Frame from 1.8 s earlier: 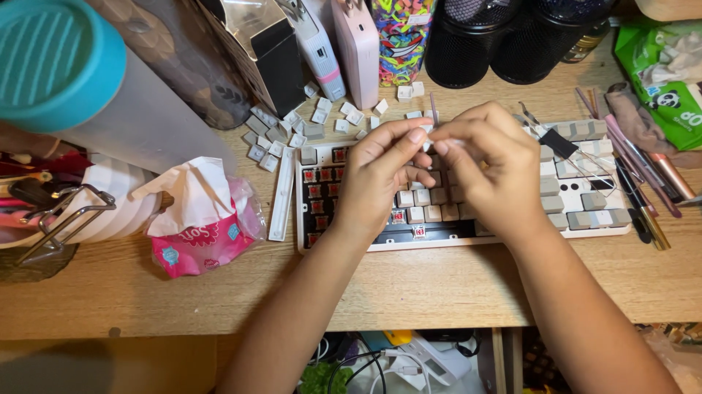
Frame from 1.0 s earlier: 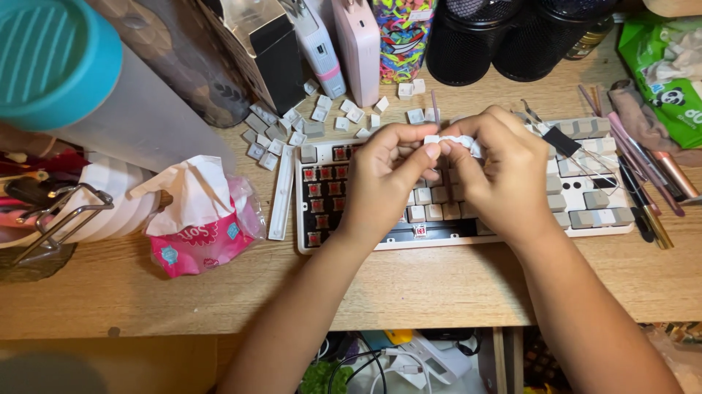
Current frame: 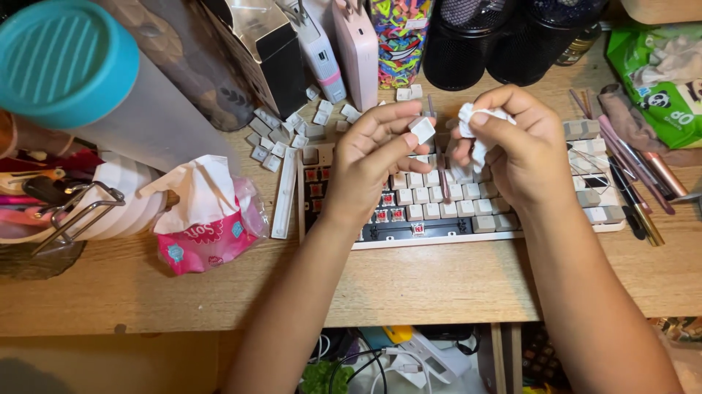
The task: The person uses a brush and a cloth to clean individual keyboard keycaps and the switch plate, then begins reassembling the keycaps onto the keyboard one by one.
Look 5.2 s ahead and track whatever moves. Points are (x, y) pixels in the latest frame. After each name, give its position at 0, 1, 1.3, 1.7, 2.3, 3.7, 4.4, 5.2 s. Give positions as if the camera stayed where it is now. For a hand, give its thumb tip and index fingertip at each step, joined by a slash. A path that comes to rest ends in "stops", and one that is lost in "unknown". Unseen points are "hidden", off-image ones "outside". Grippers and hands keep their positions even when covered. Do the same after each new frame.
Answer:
white keycap: (422, 129) (426, 135) (430, 132) (412, 120) (412, 123) (436, 144) (434, 143) (407, 133)
white cleaning cloth: (476, 134) (464, 146) (475, 141) (465, 142) (480, 130) (455, 136) (458, 140) (456, 133)
left hand: (411, 137)/(418, 109) (425, 147)/(427, 121) (429, 147)/(431, 122) (403, 125)/(409, 106) (410, 133)/(413, 111) (439, 156)/(439, 128) (433, 154)/(432, 129) (409, 142)/(408, 120)
right hand: (480, 118)/(479, 113) (437, 150)/(440, 139) (448, 150)/(451, 140) (438, 146)/(444, 138) (467, 121)/(474, 112) (455, 130)/(462, 117) (449, 129)/(459, 121) (437, 164)/(459, 162)

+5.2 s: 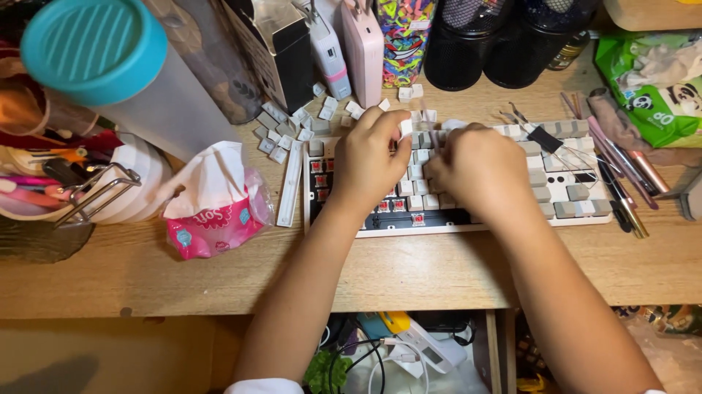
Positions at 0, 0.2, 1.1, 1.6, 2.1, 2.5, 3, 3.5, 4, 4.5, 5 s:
white keycap: (406, 128) (385, 114) (417, 106) stops
thin lilac brush: (434, 140) (474, 107) (467, 146) (486, 135) (497, 120) (487, 106) (465, 83) (410, 101) (405, 108) (409, 113) (400, 111)
left hand: (408, 137)/(407, 116) (387, 125)/(383, 103) (424, 186)/(423, 181) (427, 188)/(421, 183) (419, 154)/(416, 152) (350, 102)/(348, 101) (353, 104)/(344, 101) (357, 96)/(345, 104) (348, 110)/(340, 109) (348, 122)/(338, 120) (347, 121)/(337, 121)
right hand: (434, 159)/(454, 158) (481, 130)/(474, 130) (450, 176)/(440, 164) (461, 166)/(458, 156) (461, 151)/(462, 140) (453, 140)/(452, 128) (432, 117)/(430, 107) (402, 133)/(402, 132) (398, 141)/(390, 136) (394, 126)/(387, 117) (383, 132)/(382, 123)

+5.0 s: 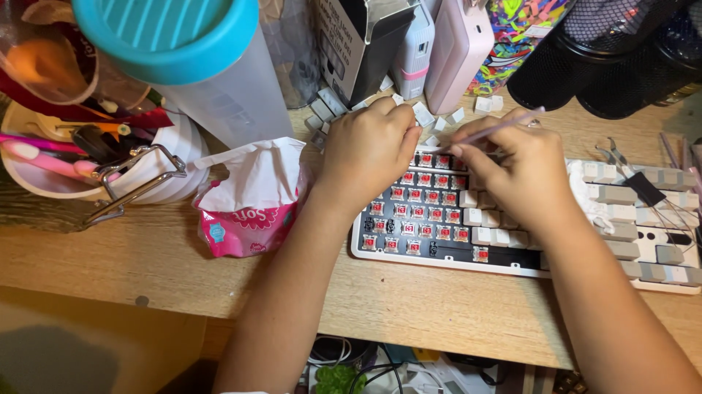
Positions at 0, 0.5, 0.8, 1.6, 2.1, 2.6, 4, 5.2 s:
thin lilac brush: (488, 131) (514, 125) (521, 133) (490, 151) (504, 156) (510, 156) (484, 165) (466, 164)
left hand: (417, 130)/(406, 127) (417, 132)/(404, 130) (415, 133)/(404, 130) (417, 133)/(404, 130) (416, 134)/(403, 133) (417, 136)/(404, 134) (416, 138)/(403, 136) (396, 127)/(390, 126)
right hand: (456, 150)/(457, 139) (475, 149)/(474, 137) (474, 142)/(476, 139) (460, 170)/(458, 166) (469, 174)/(465, 167) (481, 178)/(474, 173) (456, 177)/(449, 169) (443, 161)/(432, 142)

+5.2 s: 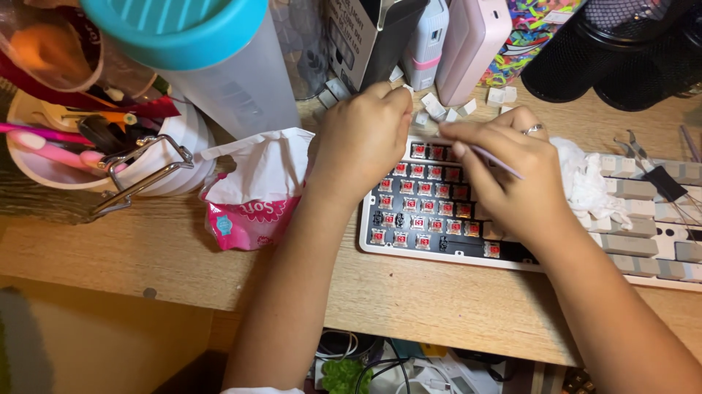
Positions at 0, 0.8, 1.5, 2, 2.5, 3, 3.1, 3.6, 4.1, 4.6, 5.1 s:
thin lilac brush: (483, 153) (514, 140) (494, 142) (543, 116) (542, 117) (473, 176) (483, 163) (533, 140) (529, 149) (525, 154) (525, 163)
left hand: (408, 115)/(402, 113) (412, 114)/(404, 113) (412, 116)/(406, 115) (415, 149)/(419, 147) (444, 159)/(432, 152) (413, 129)/(434, 98) (416, 128)/(431, 99) (420, 135)/(429, 111) (419, 141)/(427, 117) stops
right hand: (458, 150)/(447, 130) (478, 148)/(464, 148) (463, 158)/(452, 161) (519, 121)/(504, 124) (514, 122)/(501, 123) (453, 194)/(456, 187) (454, 180)/(454, 178) (500, 162)/(504, 151) (501, 163)/(503, 155) (509, 166)/(504, 169) (504, 183)/(498, 184)

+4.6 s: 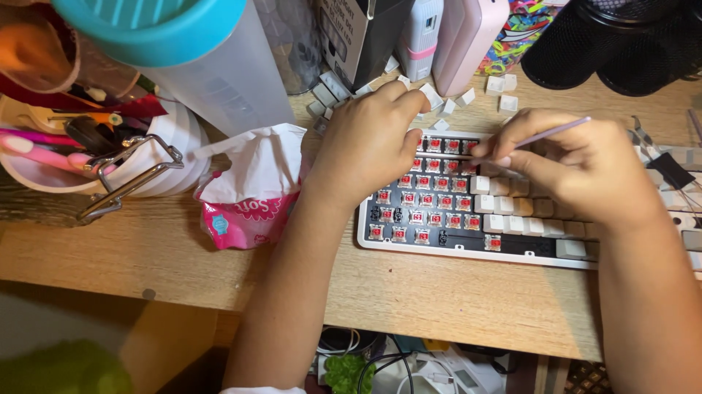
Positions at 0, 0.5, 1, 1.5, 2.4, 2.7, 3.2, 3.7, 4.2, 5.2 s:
thin lilac brush: (524, 142) (524, 151) (515, 134) (521, 137) (536, 115) (534, 118) (562, 111) (571, 113) (541, 111) (510, 125)
left hand: (417, 132)/(423, 108) (417, 133)/(423, 110) (417, 134)/(420, 111) (415, 133)/(416, 112) (428, 114)/(405, 117) (414, 114)/(426, 50) (435, 133)/(433, 105) (455, 143)/(454, 114) (450, 124)/(431, 126) (437, 123)/(430, 123)
right hand: (508, 155)/(503, 158) (503, 172)/(497, 173) (495, 149)/(491, 141) (495, 151)/(494, 146) (503, 125)/(510, 119) (503, 121)/(509, 119) (524, 133)/(535, 125) (535, 122)/(546, 124) (520, 119)/(520, 119) (503, 127)/(500, 128)

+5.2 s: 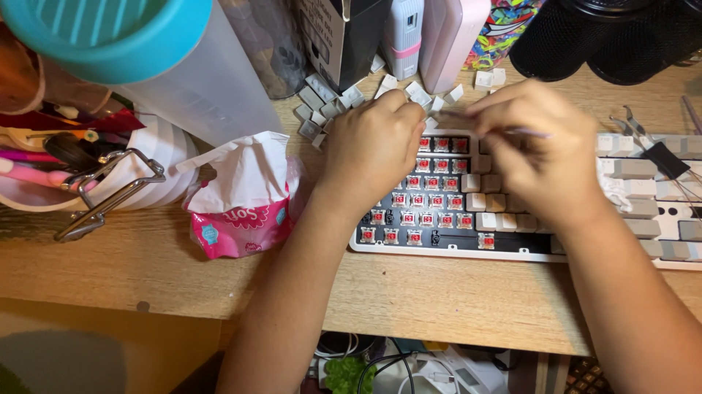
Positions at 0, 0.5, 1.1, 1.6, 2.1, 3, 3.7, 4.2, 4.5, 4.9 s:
thin lilac brush: (494, 124) (523, 117) (497, 150) (491, 147) (532, 117) (523, 116) (548, 112) (550, 113) (553, 112) (545, 114)
left hand: (422, 124)/(415, 124) (420, 124)/(414, 126) (422, 124)/(413, 127) (421, 124)/(414, 126) (440, 134)/(428, 127) (396, 124)/(418, 99) (401, 116)/(421, 92) (409, 121)/(421, 113) stops
right hand: (487, 126)/(483, 128) (503, 123)/(501, 127) (492, 153)/(473, 149) (474, 152)/(466, 154) (493, 123)/(508, 116) (507, 113)/(504, 120) (513, 110)/(511, 122) (512, 114)/(511, 123) (511, 113)/(505, 120) (510, 106)/(507, 110)

